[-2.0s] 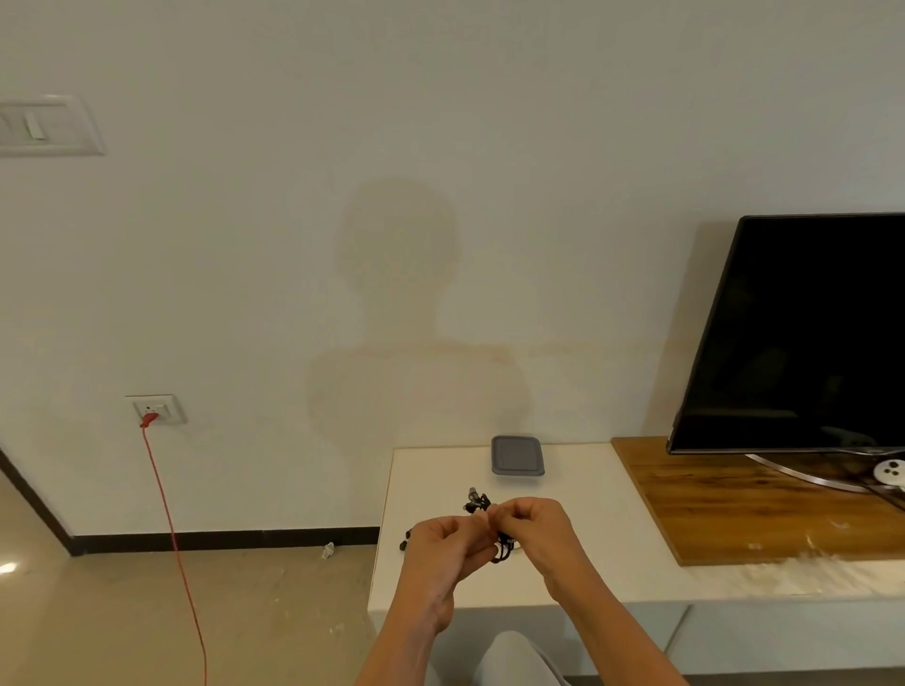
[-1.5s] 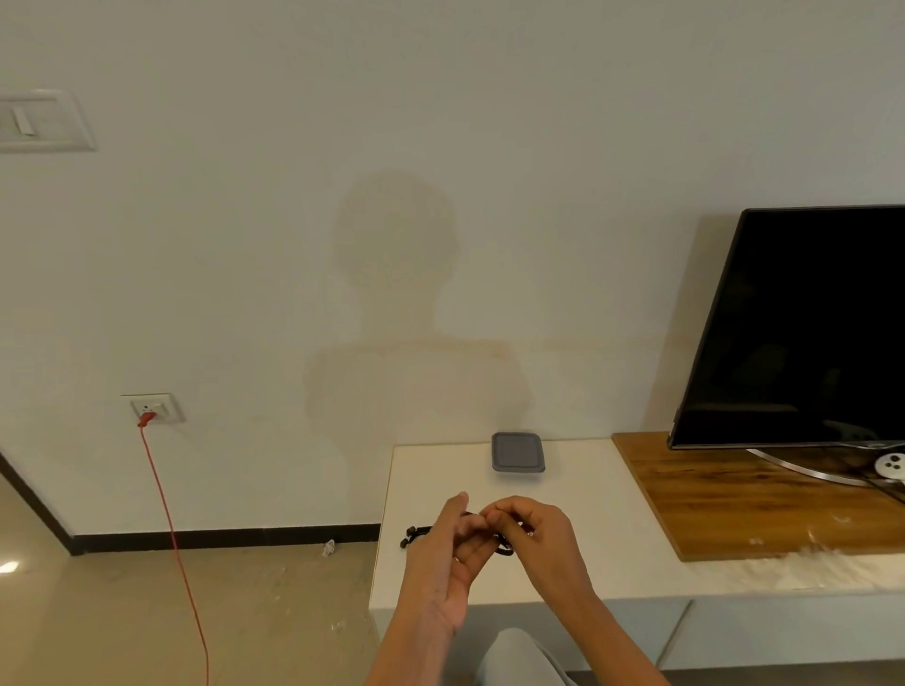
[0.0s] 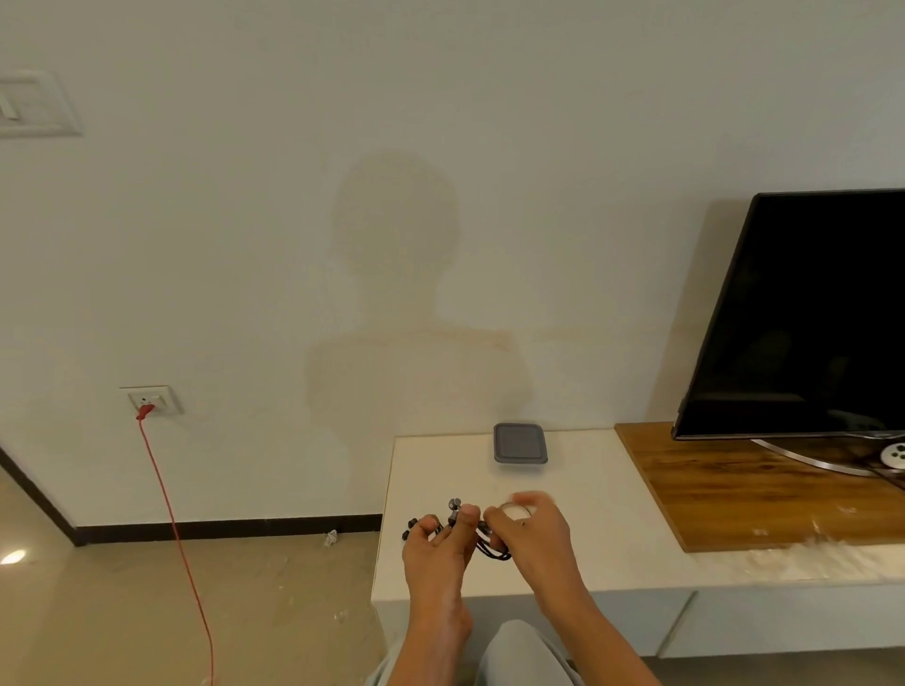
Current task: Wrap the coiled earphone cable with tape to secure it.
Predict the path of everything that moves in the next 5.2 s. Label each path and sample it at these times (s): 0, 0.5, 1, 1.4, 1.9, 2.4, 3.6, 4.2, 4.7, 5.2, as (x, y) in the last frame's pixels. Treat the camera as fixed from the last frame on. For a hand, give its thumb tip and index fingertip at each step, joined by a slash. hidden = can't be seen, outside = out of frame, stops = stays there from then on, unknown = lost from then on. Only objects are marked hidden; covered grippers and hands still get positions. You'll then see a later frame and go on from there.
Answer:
black earphones with silver earbuds: (482, 533) (486, 528) (489, 528) (490, 525) (499, 536) (493, 538) (490, 530) (478, 522) (472, 497) (464, 502)
left hand: (479, 513)/(451, 524) (482, 511)/(453, 518) (478, 508)/(440, 502) (479, 509)/(442, 503) (490, 511)/(454, 513) (483, 517)/(449, 517) (478, 504)/(442, 500) (469, 511)/(447, 511) (451, 497)/(457, 493) (448, 503)/(447, 504)
right hand: (492, 508)/(503, 500) (496, 505)/(485, 524) (498, 559)/(485, 547) (487, 524)/(484, 538) (506, 519)/(504, 528) (494, 530)/(492, 555) (494, 534)/(493, 551) (486, 529)/(479, 546) (503, 501)/(499, 500) (476, 510)/(478, 501)

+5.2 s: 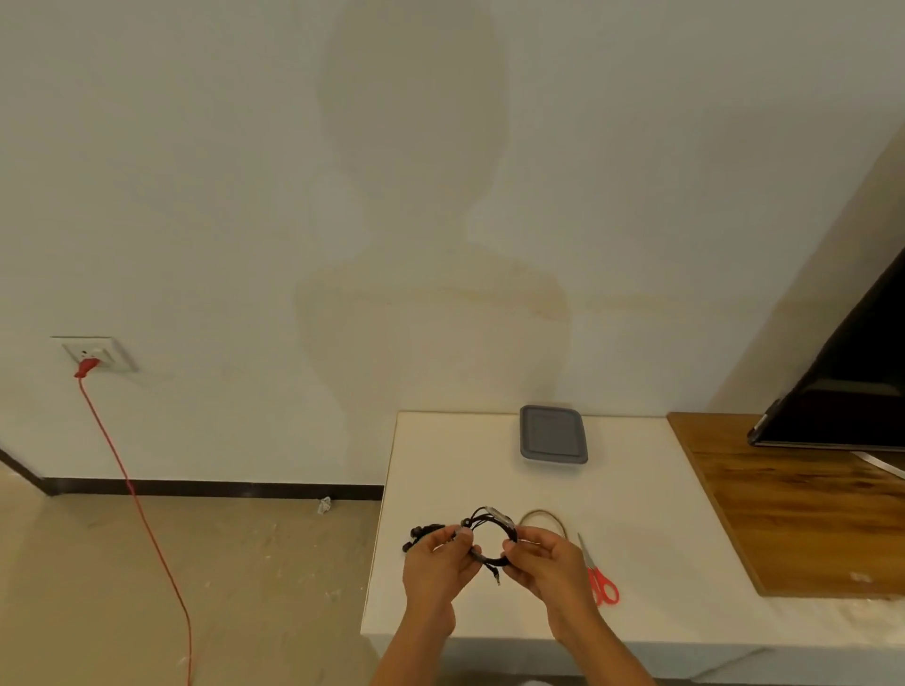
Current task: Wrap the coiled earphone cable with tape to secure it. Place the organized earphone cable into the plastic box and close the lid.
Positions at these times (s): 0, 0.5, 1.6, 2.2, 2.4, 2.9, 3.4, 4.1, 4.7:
black earphones with silver earbuds: (489, 537) (470, 486) (467, 489) (467, 489) (467, 489) (467, 489) (468, 494) (534, 482) (537, 490)
gray square lid: (553, 433) (553, 433) (528, 487) (541, 488) (543, 485) (649, 496) (631, 490) stops
clear plastic box: (553, 458) (553, 458) (527, 498) (540, 497) (541, 496) (537, 484) stops
left hand: (467, 533)/(465, 531) (448, 497)/(442, 482) (486, 494)/(488, 501) (499, 510)/(510, 518) (504, 509)/(510, 517) (504, 502)/(507, 514) (457, 490)/(451, 504) (526, 479)/(521, 476) (427, 525)/(408, 522)
right hand: (504, 546)/(507, 531) (482, 498)/(485, 506) (533, 532)/(523, 507) (510, 509)/(525, 494) (514, 494)/(525, 483) (690, 524)/(671, 527) (490, 477)/(488, 483) (545, 475)/(554, 473) (450, 525)/(459, 528)

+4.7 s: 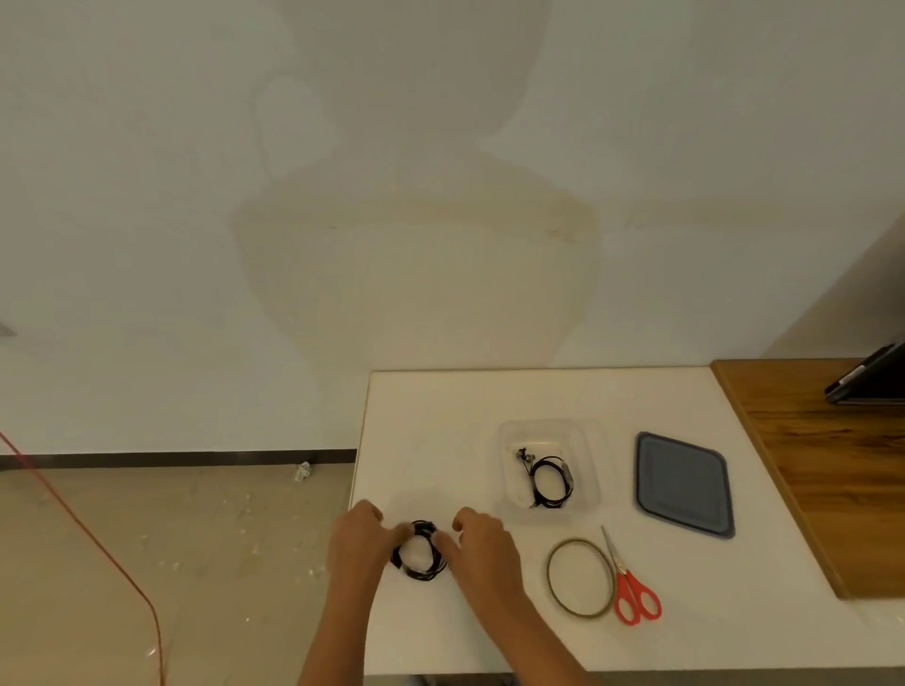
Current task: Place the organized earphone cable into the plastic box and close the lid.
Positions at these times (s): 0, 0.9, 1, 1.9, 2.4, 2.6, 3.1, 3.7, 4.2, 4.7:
all-black coiled earphones: (417, 550) (551, 479) (546, 480) hidden hidden hidden hidden hidden hidden hidden
gray square lid: (684, 484) (684, 484) (684, 484) (547, 463) (537, 469) (537, 470) (526, 420) (525, 408) stops
clear plastic box: (549, 468) (549, 468) (549, 468) (545, 473) (537, 480) (537, 481) (525, 433) (524, 441) stops
thin tape roll: (581, 577) (581, 577) (581, 577) (581, 577) (581, 577) (581, 577) (581, 577) (582, 574) (609, 409) (605, 408)
left hand: (407, 525)/(384, 522) (527, 445)/(506, 438) (500, 451)/(481, 436) (480, 476)/(494, 472) (492, 434)/(496, 460) (489, 433)/(497, 461) (484, 385)/(487, 415) (461, 420)/(474, 447) (475, 493)/(482, 504) (476, 493)/(484, 503)
right hand: (436, 529)/(449, 530) (618, 449)/(637, 444) (672, 469)/(726, 479) (506, 479)/(519, 491) (580, 430)/(565, 453) (579, 433)/(570, 463) (572, 389)/(553, 415) (569, 554)/(575, 538) (627, 425)/(629, 432) (612, 588)/(628, 572)

